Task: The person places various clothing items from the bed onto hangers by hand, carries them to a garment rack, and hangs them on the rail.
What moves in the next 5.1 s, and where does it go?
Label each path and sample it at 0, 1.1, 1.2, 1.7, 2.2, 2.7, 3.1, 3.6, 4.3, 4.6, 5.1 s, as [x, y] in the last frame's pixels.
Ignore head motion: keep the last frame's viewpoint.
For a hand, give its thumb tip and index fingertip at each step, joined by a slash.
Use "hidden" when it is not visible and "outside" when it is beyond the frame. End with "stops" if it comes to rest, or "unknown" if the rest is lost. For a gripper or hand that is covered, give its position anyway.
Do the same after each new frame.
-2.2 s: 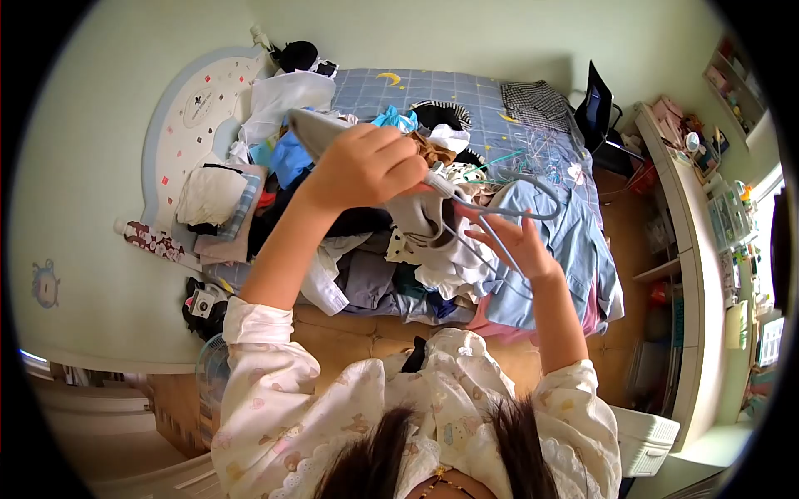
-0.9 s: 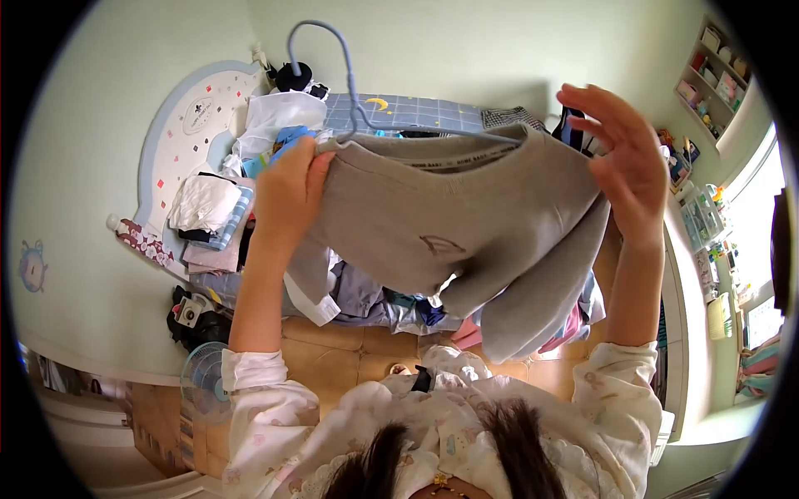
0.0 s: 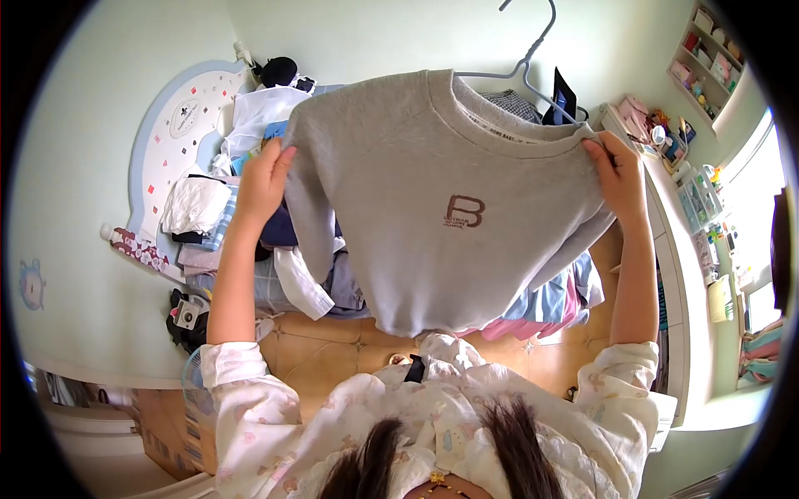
grey sweatshirt with B logo: [443, 218] [518, 297] [521, 295] [532, 234] [517, 237] stops
blue hanger: [522, 77] [547, 282] [571, 279] [537, 174] [526, 183] stops
pale green short-sleeved shirt: hidden [373, 187] [373, 187] [373, 187] [373, 187] [373, 187] [367, 182] [366, 207] [390, 246] [399, 253] [386, 232]
left hand: [293, 148]/[283, 154] [454, 245]/[456, 235] [473, 229]/[475, 221] [505, 162]/[512, 152] [404, 237]/[403, 217] [362, 202]/[365, 186] [357, 186]/[358, 183] [370, 221]/[370, 220] [379, 196]/[379, 187] [404, 203]/[400, 217] [402, 186]/[409, 192]
right hand: [586, 144]/[594, 149] [631, 294]/[636, 287] [645, 283]/[649, 276] [588, 187]/[593, 178] [510, 233]/[508, 229] [441, 252]/[438, 251] [416, 238]/[413, 241] [410, 232]/[397, 242] [427, 233]/[424, 235] [439, 240]/[435, 237] [414, 222]/[405, 241]

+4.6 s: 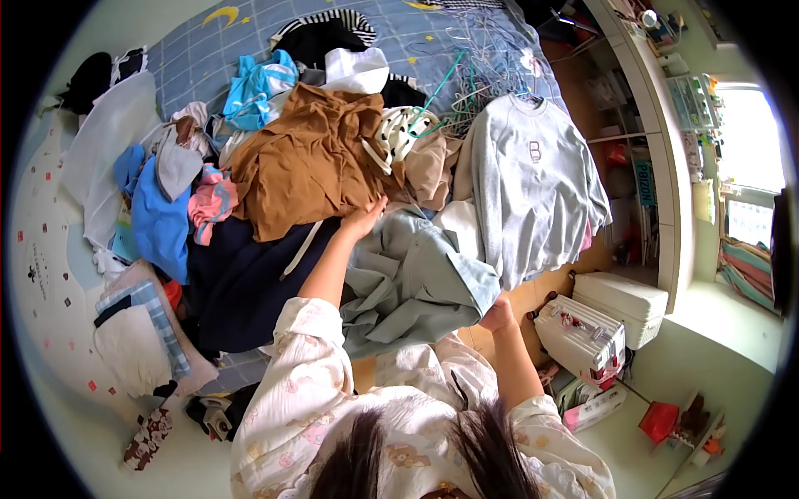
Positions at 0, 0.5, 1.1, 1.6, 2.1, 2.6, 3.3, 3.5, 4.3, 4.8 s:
pale green short-sleeved shirt: [409, 281] [395, 287] [372, 334] [520, 362] [518, 493] outside [406, 299] [381, 243] [377, 221] [376, 224]
left hand: [382, 200]/[376, 208] [397, 222]/[408, 221] [345, 343]/[358, 328] [510, 444]/[528, 435] outside outside [303, 307]/[297, 303] [267, 190]/[261, 186] [337, 169]/[315, 174] [339, 167]/[315, 174]
right hand: [487, 295]/[469, 275] [448, 289]/[434, 299] [404, 324]/[399, 297] [641, 343]/[647, 337] [657, 496]/[666, 488] outside [458, 220]/[453, 208] [407, 146]/[404, 136] [425, 92]/[457, 75] [446, 99]/[456, 89]

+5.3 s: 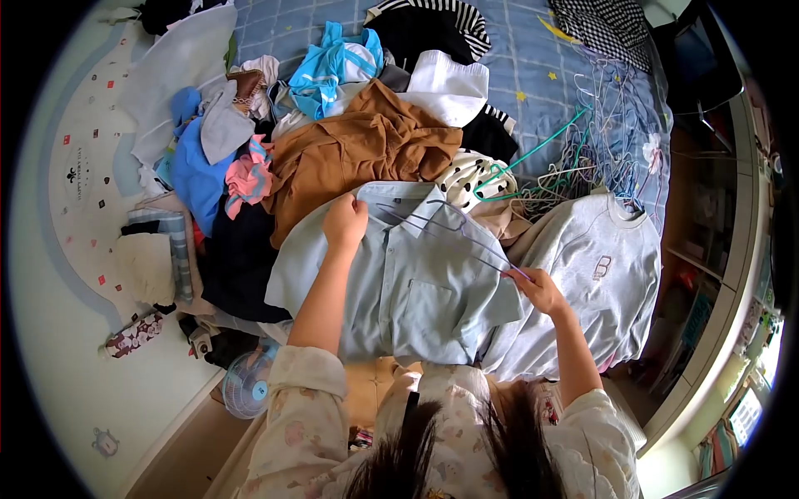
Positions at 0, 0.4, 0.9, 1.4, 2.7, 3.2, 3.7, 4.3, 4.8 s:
pale green short-sleeved shirt: [393, 281] [399, 350] [373, 421] outside outside outside [585, 495] [577, 331] [577, 331]
purple hanger: [447, 235] [421, 276] [351, 335] [290, 386] outside [540, 492] [667, 399] [628, 207] [628, 207]
left hand: [361, 202]/[356, 210] [377, 323]/[373, 324] [295, 416]/[286, 418] [270, 491]/[268, 491] outside outside [535, 495]/[543, 498] [442, 352]/[438, 323] [303, 334]/[283, 311]
right hand: [515, 277]/[504, 277] [462, 305]/[451, 301] [456, 349]/[443, 337] [403, 473]/[399, 464] outside outside [660, 475]/[666, 471] [583, 308]/[593, 288] [500, 325]/[497, 317]

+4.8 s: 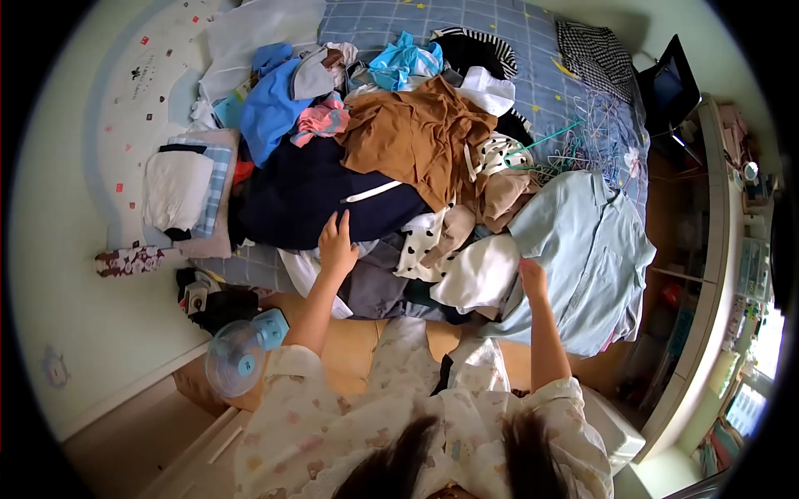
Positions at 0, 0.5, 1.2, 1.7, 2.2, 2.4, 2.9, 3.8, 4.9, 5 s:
brown long-sleeved shirt: [412, 137] [412, 137] [390, 236] [405, 224] [421, 262] [452, 270] [460, 300] [472, 494] outside outside
left hand: [352, 245]/[346, 212] [371, 165]/[373, 148] [368, 345]/[372, 345] [357, 227]/[342, 200] [397, 245]/[406, 241] [459, 332]/[472, 325] [448, 375]/[449, 363] [430, 477]/[420, 454] unknown
right hand: [522, 266]/[519, 261] [471, 282]/[469, 276] [446, 241]/[434, 235] [393, 294]/[387, 279] [463, 289]/[460, 286] [492, 245]/[477, 257] [527, 247]/[510, 235] outside outside outside

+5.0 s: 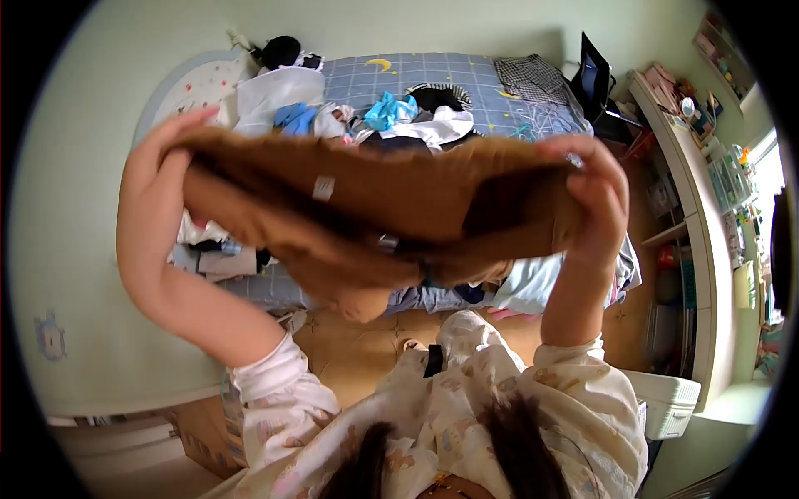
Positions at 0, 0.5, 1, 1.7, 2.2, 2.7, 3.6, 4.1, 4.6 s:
brown long-sleeved shirt: [381, 218] [421, 139] [423, 170] [423, 170] [423, 170] [423, 172] [433, 156] [386, 216] [345, 300]
green hanger: [501, 144] [501, 144] [501, 144] [448, 116] [464, 123] [470, 149] [443, 120] [349, 199] [265, 279]
left hand: [179, 149]/[212, 112] [366, 71]/[361, 64] [403, 164]/[393, 155] [443, 162]/[427, 154] [422, 138]/[421, 133] [405, 131]/[404, 128] [399, 126]/[382, 127] [293, 224]/[287, 206] [230, 309]/[222, 304]
right hand: [583, 185]/[547, 151] [454, 104]/[459, 85] [487, 165]/[484, 165] [436, 165]/[432, 163] [486, 165]/[482, 166] [519, 170]/[512, 172] [520, 128]/[497, 130] [417, 169]/[410, 166] [462, 177]/[452, 170]

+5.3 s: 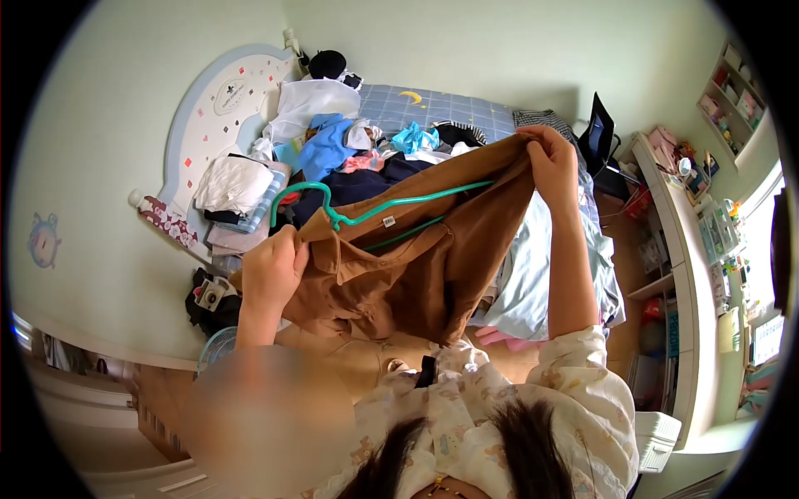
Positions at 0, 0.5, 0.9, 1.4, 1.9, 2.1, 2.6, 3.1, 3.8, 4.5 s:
brown long-sleeved shirt: [406, 268] [407, 244] [406, 240] [428, 247] [434, 252] [444, 243] [514, 271] [582, 273] [562, 245] [562, 245]
green hanger: [356, 221] [362, 141] [407, 133] [472, 105] [464, 138] [470, 128] [547, 257] [617, 234] [563, 199] [563, 199]
left hand: [301, 238]/[291, 240] [311, 178]/[302, 179] [302, 143]/[307, 129] [292, 149]/[283, 148] [358, 161]/[361, 154] [367, 151]/[369, 142] [447, 213]/[445, 201] [555, 197]/[560, 197] [465, 240]/[462, 221] [452, 263]/[443, 243]
right hand: [533, 143]/[521, 132] [551, 187]/[552, 174] [515, 167]/[506, 142] [554, 155]/[551, 137] [556, 165]/[553, 153] [588, 165]/[582, 139] [614, 264]/[619, 257] [651, 221]/[652, 217] [537, 222]/[535, 216] [490, 189]/[495, 172]

